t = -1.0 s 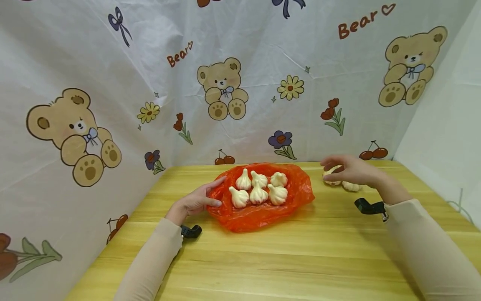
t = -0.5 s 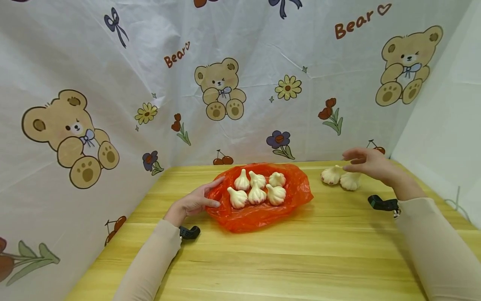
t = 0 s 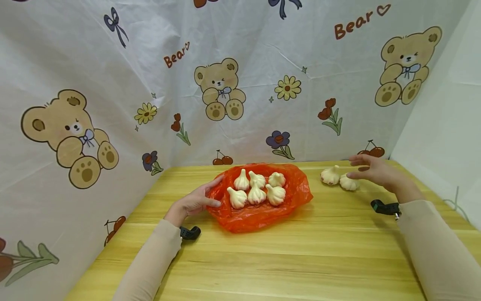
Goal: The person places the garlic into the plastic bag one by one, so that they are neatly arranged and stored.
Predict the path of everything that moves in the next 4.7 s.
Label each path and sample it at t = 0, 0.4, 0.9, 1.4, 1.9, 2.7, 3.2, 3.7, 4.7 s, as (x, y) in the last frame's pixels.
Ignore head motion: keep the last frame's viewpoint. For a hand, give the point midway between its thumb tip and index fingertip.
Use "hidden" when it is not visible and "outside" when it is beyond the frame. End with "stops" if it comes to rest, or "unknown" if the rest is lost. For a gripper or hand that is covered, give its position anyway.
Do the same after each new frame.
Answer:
white garlic bulb: (349, 181) (349, 181) (348, 182) (353, 181) (355, 172) (328, 166) (311, 164) (287, 170) (260, 180)
right hand: (352, 168) (349, 173) (347, 184) (351, 184) (351, 174) (326, 168) (310, 169) (287, 175) (261, 186)

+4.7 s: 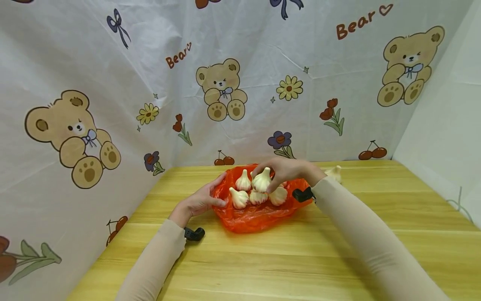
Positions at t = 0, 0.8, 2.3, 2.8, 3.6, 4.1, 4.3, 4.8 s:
white garlic bulb: (262, 181) (249, 201) (250, 212) stops
right hand: (263, 187) (250, 207) (251, 204) (260, 196) (304, 167) (320, 161) (323, 163) (328, 171)

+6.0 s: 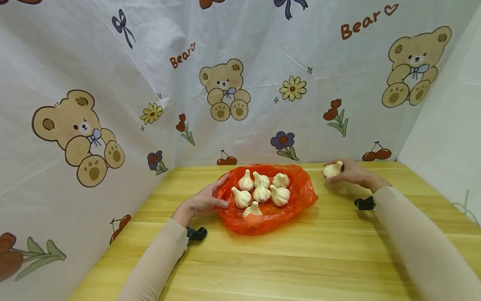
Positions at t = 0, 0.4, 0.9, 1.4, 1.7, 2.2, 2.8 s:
white garlic bulb: (332, 171) (330, 166) (311, 163) (296, 171) (283, 177) (269, 184) (268, 207)
right hand: (330, 175) (326, 170) (308, 167) (294, 176) (284, 182) (270, 189) (270, 197)

